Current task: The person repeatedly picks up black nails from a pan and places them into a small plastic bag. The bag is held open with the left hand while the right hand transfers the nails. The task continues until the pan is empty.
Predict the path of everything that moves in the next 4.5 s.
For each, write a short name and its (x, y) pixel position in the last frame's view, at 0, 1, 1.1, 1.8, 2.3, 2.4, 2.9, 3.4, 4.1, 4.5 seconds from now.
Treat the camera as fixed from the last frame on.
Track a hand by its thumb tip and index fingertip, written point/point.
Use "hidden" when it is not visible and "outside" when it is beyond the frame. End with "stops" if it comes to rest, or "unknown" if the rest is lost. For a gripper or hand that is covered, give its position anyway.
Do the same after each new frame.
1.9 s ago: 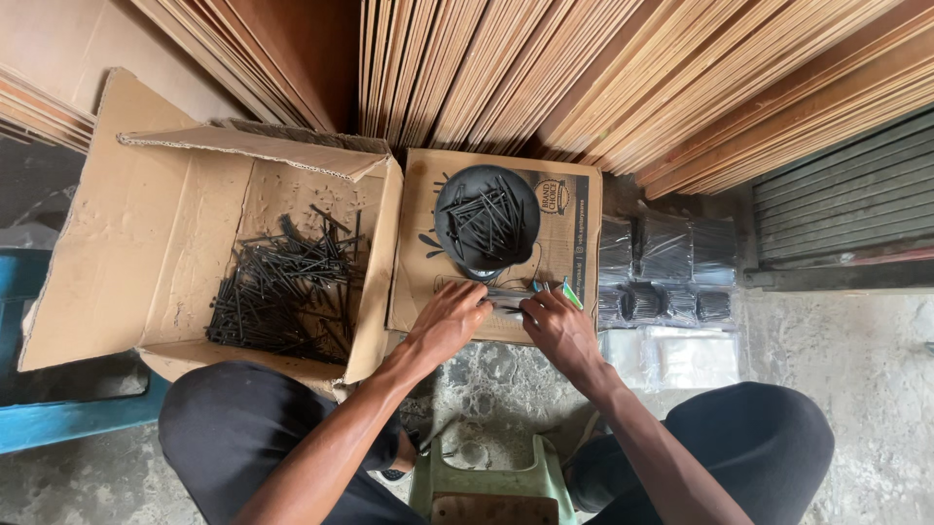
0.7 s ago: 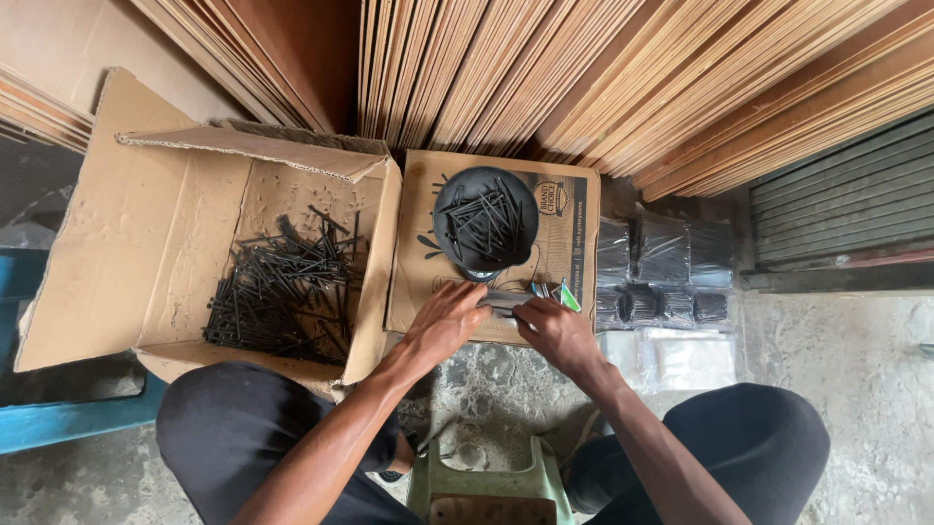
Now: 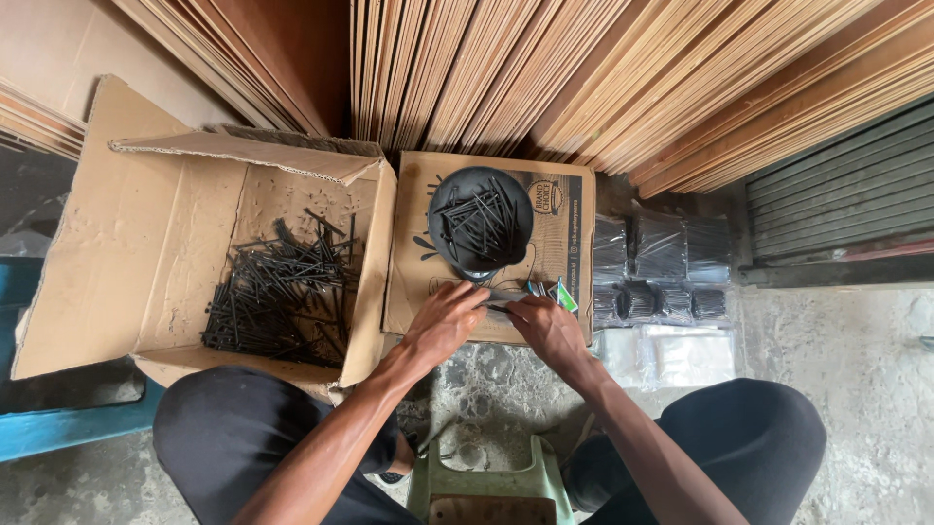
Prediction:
left hand: (470, 313)/(473, 319) (480, 319)/(474, 315) (480, 314)/(475, 315) (482, 309)/(479, 314) (483, 308)/(478, 312) (484, 307)/(477, 310) (483, 306)/(480, 303) (483, 310)/(480, 310) (487, 318)/(488, 318) (490, 319)/(489, 316)
right hand: (511, 318)/(505, 312) (507, 321)/(509, 318) (509, 319)/(511, 317) (507, 321)/(514, 319) (509, 316)/(510, 315) (509, 315)/(507, 314) (514, 316)/(508, 319) (501, 313)/(500, 312) stops

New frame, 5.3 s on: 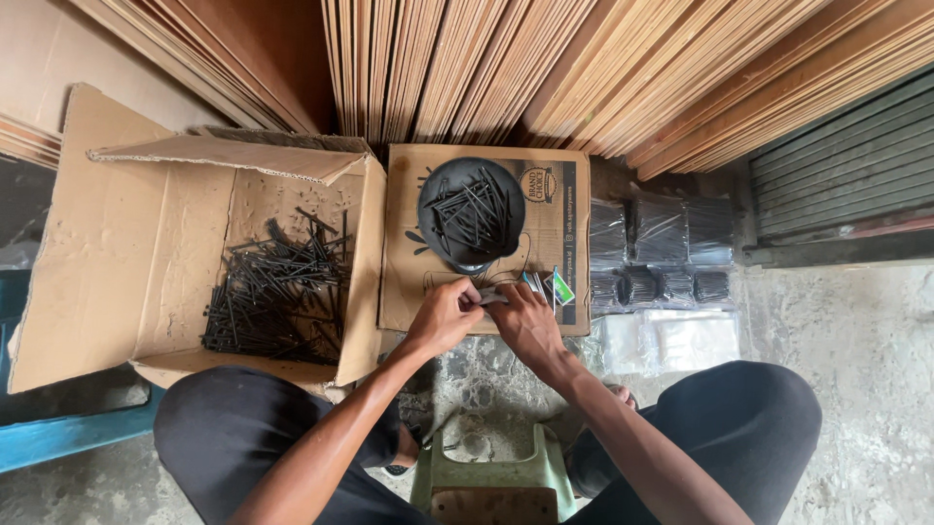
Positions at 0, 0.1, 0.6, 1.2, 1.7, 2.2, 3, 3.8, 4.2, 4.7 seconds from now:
left hand: (479, 310)/(481, 304) (479, 311)/(483, 304) (478, 307)/(478, 306) (476, 311)/(470, 309) (477, 309)/(475, 294) (453, 320)/(489, 314) (453, 316)/(467, 312) (451, 321)/(458, 321) (464, 326)/(471, 325) (461, 331)/(470, 327)
right hand: (488, 310)/(493, 314) (490, 310)/(494, 314) (491, 310)/(491, 313) (517, 311)/(520, 296) (525, 316)/(532, 304) (524, 319)/(531, 307) (527, 315)/(528, 305) (474, 241)/(479, 234) (464, 244)/(490, 232) (490, 232)/(490, 234)

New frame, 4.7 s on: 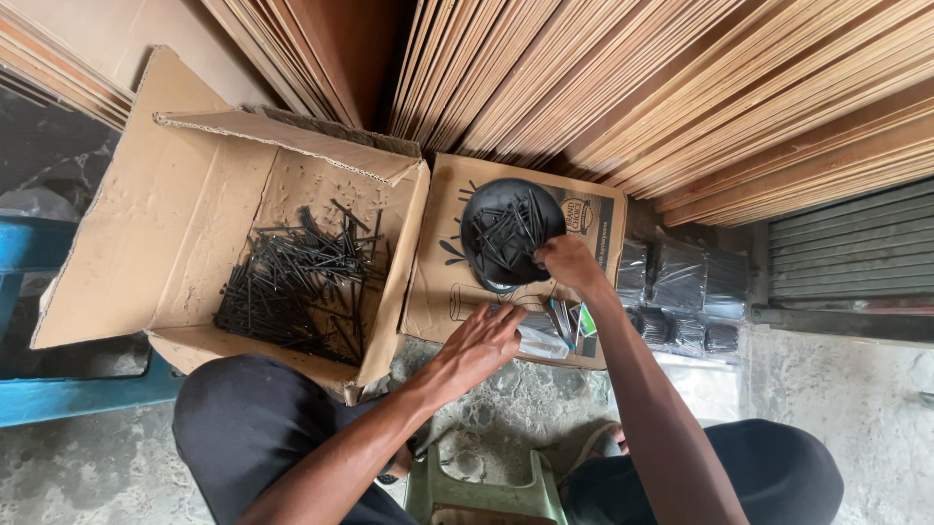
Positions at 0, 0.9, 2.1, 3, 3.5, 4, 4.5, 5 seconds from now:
bunch of black nails: (537, 254) (563, 298) hidden hidden hidden hidden hidden hidden
left hand: (501, 350)/(509, 347) (505, 348)/(505, 347) (490, 347)/(505, 338) (485, 342)/(501, 338) (488, 345)/(504, 341) (491, 338)/(505, 331) (511, 326)/(513, 318) (515, 336)/(509, 336)
right hand: (534, 255)/(531, 257) (564, 311)/(560, 323) (541, 350)/(541, 343) (541, 344)/(542, 333) (542, 339)/(539, 331) (562, 339)/(541, 332) (569, 339)/(543, 334) (545, 336)/(543, 339)

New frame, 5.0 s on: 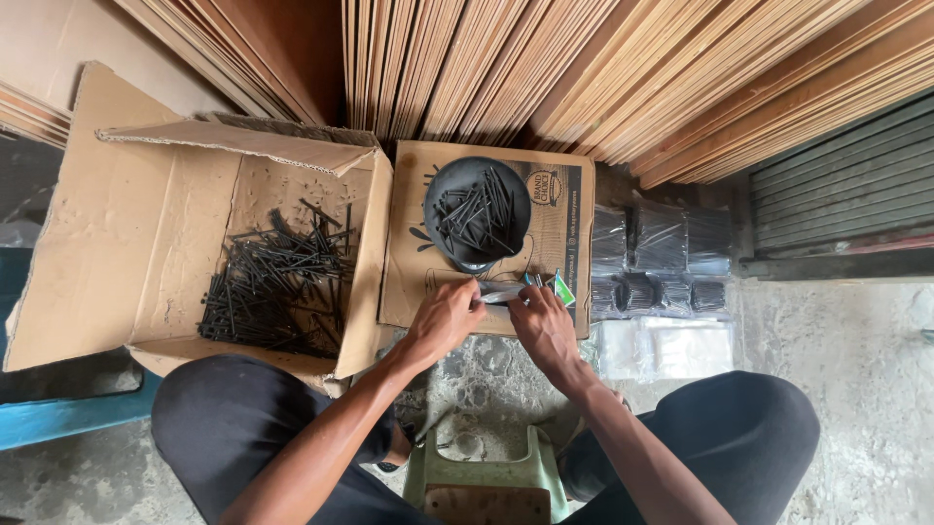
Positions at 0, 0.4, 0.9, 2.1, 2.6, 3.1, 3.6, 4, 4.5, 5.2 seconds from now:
left hand: (480, 312)/(475, 312) (480, 309)/(483, 294) (474, 313)/(483, 300) (476, 311)/(483, 298) (460, 322)/(478, 312) (445, 307)/(478, 296) (458, 312)/(478, 304) (476, 303)/(473, 289) stops
right hand: (515, 310)/(513, 312) (519, 313)/(514, 316) (515, 314)/(518, 316) (533, 320)/(515, 320) (535, 314)/(513, 314) (533, 299)/(513, 295) (529, 308)/(508, 308) (532, 307)/(515, 309) (491, 245)/(499, 235) (474, 236)/(483, 243)

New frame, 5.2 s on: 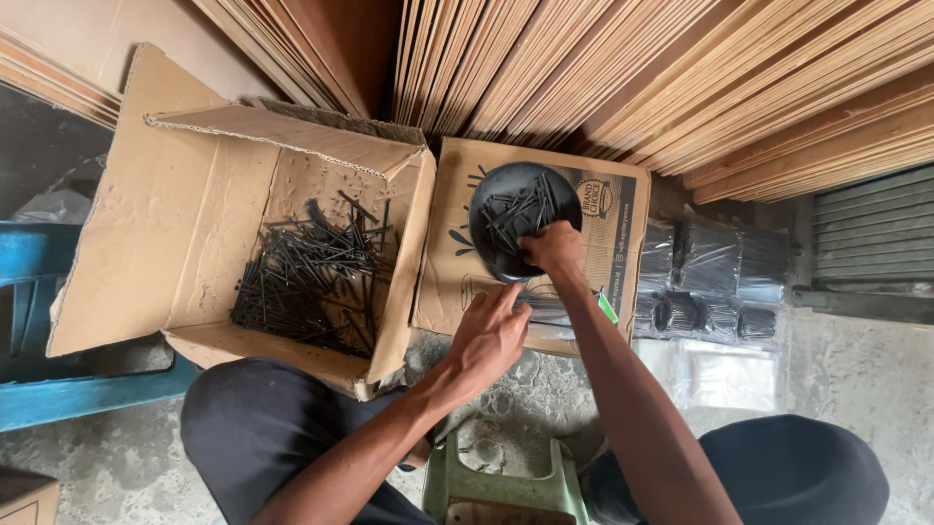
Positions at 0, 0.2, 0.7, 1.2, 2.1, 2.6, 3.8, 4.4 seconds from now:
bunch of black nails: hidden hidden hidden hidden (531, 221) (576, 300) hidden hidden
right hand: (519, 245)/(528, 253) (512, 241)/(525, 249) (528, 257)/(535, 256) (533, 240)/(528, 227) (525, 227)/(527, 217) (576, 307)/(577, 294) (545, 339)/(556, 330) (569, 307)/(564, 311)

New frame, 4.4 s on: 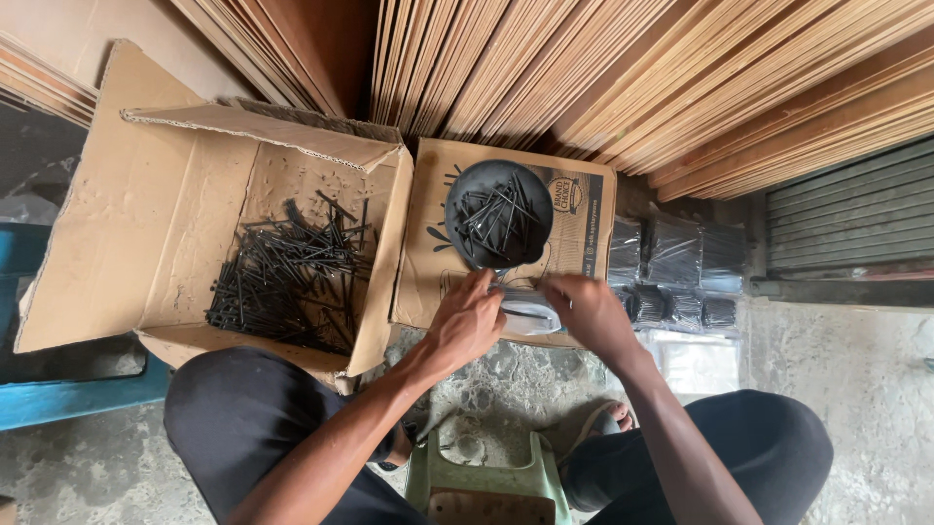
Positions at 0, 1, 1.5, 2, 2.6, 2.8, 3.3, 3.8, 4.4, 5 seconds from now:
bunch of black nails: hidden hidden hidden hidden hidden hidden hidden hidden (539, 240) (553, 292)
left hand: (494, 311)/(494, 303) (496, 311)/(494, 301) (493, 306)/(492, 304) (496, 304)/(493, 306) (495, 304)/(491, 303) (492, 305)/(489, 302) (491, 324)/(486, 321) (496, 320)/(489, 313) (494, 314)/(490, 308) (498, 305)/(496, 303)
right hand: (541, 292)/(536, 296) (517, 218)/(526, 211) (549, 284)/(559, 273) (529, 319)/(524, 313) (541, 323)/(538, 324) (545, 326)/(539, 328) (504, 239)/(506, 237) (490, 227)/(502, 234) (533, 248)/(537, 245) (535, 306)/(539, 291)

